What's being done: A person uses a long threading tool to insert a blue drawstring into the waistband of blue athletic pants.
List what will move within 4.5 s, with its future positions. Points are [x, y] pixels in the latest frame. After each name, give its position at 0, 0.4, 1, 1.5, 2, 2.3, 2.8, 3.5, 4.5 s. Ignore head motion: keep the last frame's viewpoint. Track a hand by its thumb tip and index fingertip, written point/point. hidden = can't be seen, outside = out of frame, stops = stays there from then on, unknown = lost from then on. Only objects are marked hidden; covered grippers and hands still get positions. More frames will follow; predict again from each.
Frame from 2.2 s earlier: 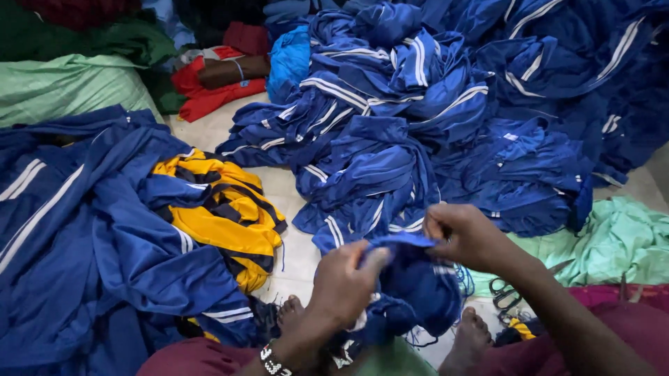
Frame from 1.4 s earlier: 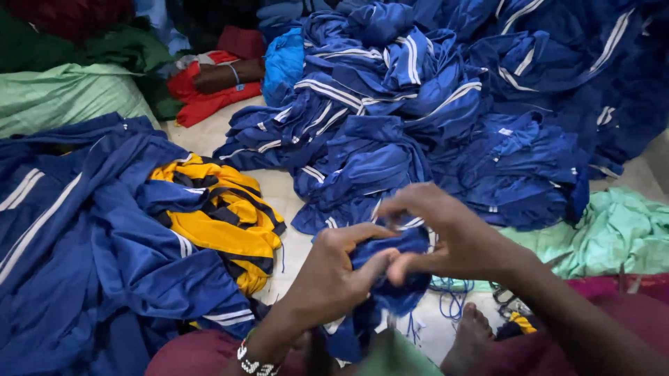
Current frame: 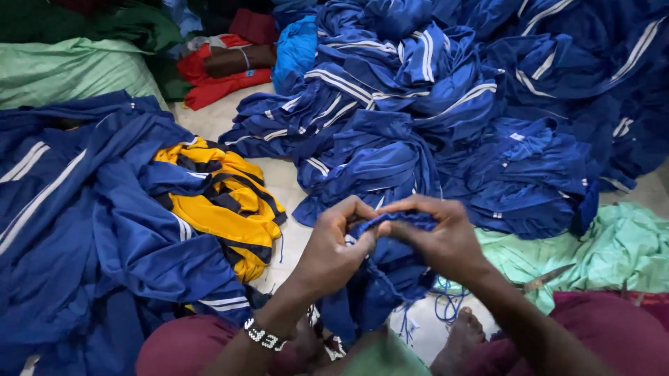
blue athletic shorts with white stripes: [382, 272] [380, 243] [396, 294] [403, 277] [389, 268] [384, 258] [388, 251] [401, 275] [400, 257]
left hand: [376, 234]/[380, 223] [311, 236]/[336, 212] [383, 249]/[384, 244] [385, 240]/[371, 270] [373, 228]/[374, 259] [378, 240]/[383, 267] [379, 232]/[380, 241] [369, 243]/[372, 184] [346, 247]/[373, 227]
right hand: [381, 233]/[383, 215] [426, 198]/[432, 197] [384, 229]/[395, 240] [411, 209]/[406, 234] [408, 252]/[424, 242] [409, 237]/[409, 222] [418, 284]/[399, 190] [396, 230]/[395, 219] [434, 209]/[437, 212]

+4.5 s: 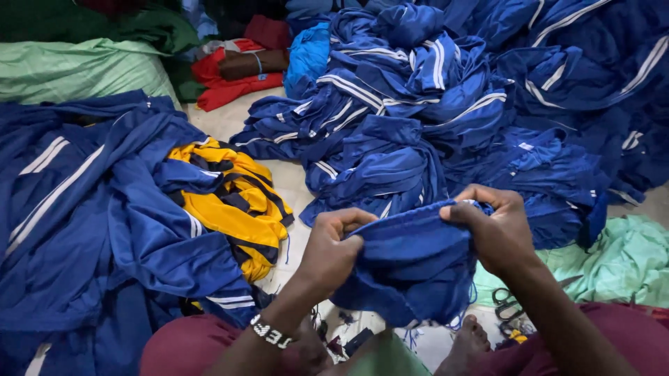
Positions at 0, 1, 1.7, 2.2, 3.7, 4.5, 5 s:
blue athletic shorts with white stripes: [410, 261] [411, 275] [433, 250] [425, 275] [424, 281] [411, 281] [400, 278]
long metal threading tool: hidden hidden hidden hidden [450, 211] [411, 201] [403, 194]
left hand: [357, 248]/[385, 230] [396, 238]/[381, 280] [391, 242]/[380, 285] [402, 226]/[401, 225] [401, 269]/[411, 247] [413, 211]/[415, 187] [398, 179]/[412, 191]
right hand: [445, 216]/[448, 219] [437, 210]/[430, 220] [515, 228]/[524, 234] [437, 219]/[443, 209] [444, 223]/[450, 224] [438, 196]/[441, 211] [415, 201]/[404, 194]

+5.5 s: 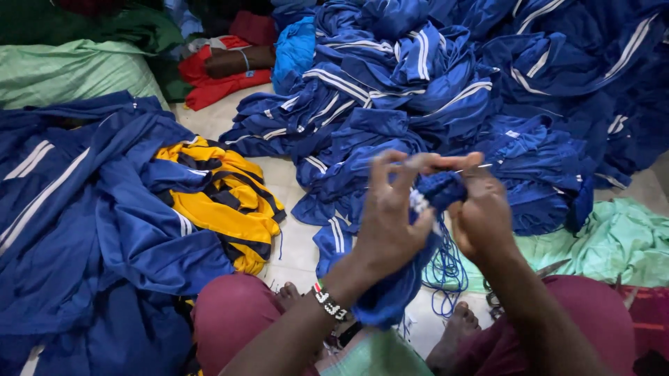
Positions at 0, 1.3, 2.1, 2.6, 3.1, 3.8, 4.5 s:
blue athletic shorts with white stripes: [402, 256] [363, 253] [417, 257] [407, 243] [401, 243] [395, 246] [400, 253]
long metal threading tool: [473, 168] [482, 178] [447, 174] [482, 161] [478, 164] [462, 169] [443, 199]
left hand: [434, 211]/[435, 165] [366, 204]/[361, 216] [406, 245]/[411, 228] [382, 225]/[383, 218] [358, 209]/[355, 202] [352, 187]/[339, 189] [394, 240]/[388, 195]
right hand: [461, 190]/[450, 171] [502, 130]/[484, 172] [446, 222]/[462, 195] [456, 203]/[484, 192] [447, 202]/[478, 174] [435, 204]/[458, 188] [428, 220]/[450, 209]

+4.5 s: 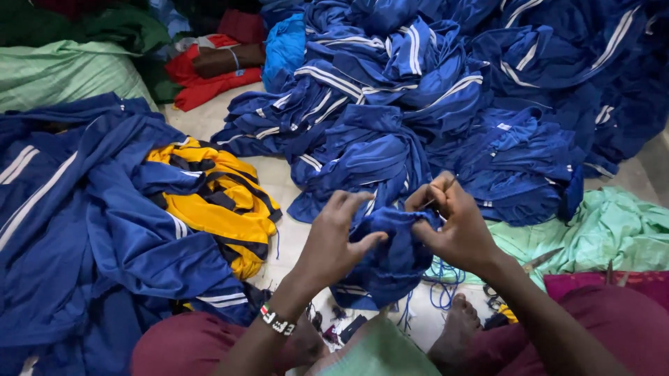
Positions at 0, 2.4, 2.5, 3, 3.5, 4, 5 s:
blue athletic shorts with white stripes: [389, 256] [371, 282] [408, 300] [403, 256] [407, 251] stops
black-handled scissors: [525, 267] [525, 267] [525, 267] [521, 257] [522, 260] [525, 262] [363, 249]
left hand: [383, 243]/[376, 198] [265, 172]/[271, 180] [309, 175]/[317, 184] [376, 222]/[379, 227] [356, 231]/[363, 238] [338, 244]/[348, 246] [332, 239]/[339, 248]

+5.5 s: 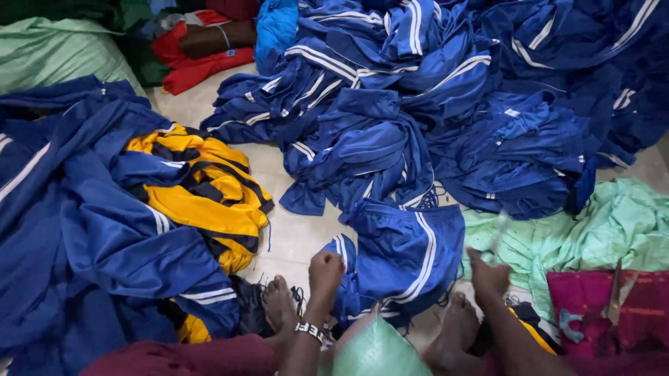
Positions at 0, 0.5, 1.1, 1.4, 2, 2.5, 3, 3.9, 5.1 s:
blue athletic shorts with white stripes: [397, 259] [397, 259] [397, 259] [396, 256] [276, 205] outside hidden hidden hidden
long metal threading tool: hidden hidden hidden [405, 268] [422, 219] [441, 164] [429, 188] [393, 212] [393, 252]
long blue drawstring cord: [429, 198] [429, 198] [429, 198] [429, 198] [429, 198] [432, 256] [438, 292] [437, 255] [429, 271]
black-handled scissors: [491, 251] [497, 265] [507, 269] stops
left hand: [338, 260]/[345, 267] [372, 275]/[377, 285] [406, 226]/[409, 229] [371, 214]/[364, 183] unknown
right hand: [467, 248]/[492, 267] [471, 267]/[475, 277] [413, 266]/[404, 266] [419, 286]/[426, 279] [407, 288]/[413, 278] [425, 187]/[444, 191] [415, 189]/[401, 194] [415, 207]/[413, 199] [406, 220]/[401, 217]

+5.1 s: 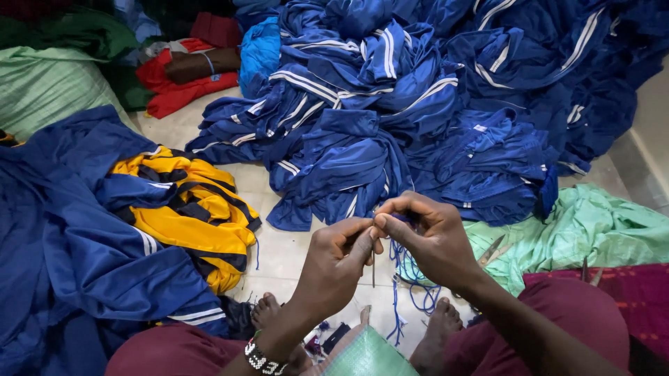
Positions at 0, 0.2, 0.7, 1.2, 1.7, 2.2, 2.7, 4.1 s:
blue athletic shorts with white stripes: [340, 167] [340, 167] [340, 167] [340, 167] [340, 167] [340, 172] [333, 194] [287, 202]
long metal threading tool: [373, 256] [370, 256] [378, 222] [360, 233] [376, 240] [410, 160] [477, 119] [443, 129]
long blue drawstring cord: [410, 272] [410, 272] [412, 286] [415, 250] [407, 272] [404, 238] [408, 255] [376, 219]
left hand: [374, 236]/[387, 242] [374, 238]/[382, 245] [377, 240]/[366, 216] [360, 238]/[364, 237] [374, 248]/[382, 236] [332, 185]/[314, 155] [311, 184]/[310, 187] [282, 238]/[260, 211]
right hand: [383, 224]/[378, 221] [378, 226]/[377, 224] [377, 232]/[375, 233] [454, 175]/[446, 169] [385, 234]/[399, 263] [426, 182]/[419, 202] [479, 138]/[476, 166] [429, 170]/[453, 183]

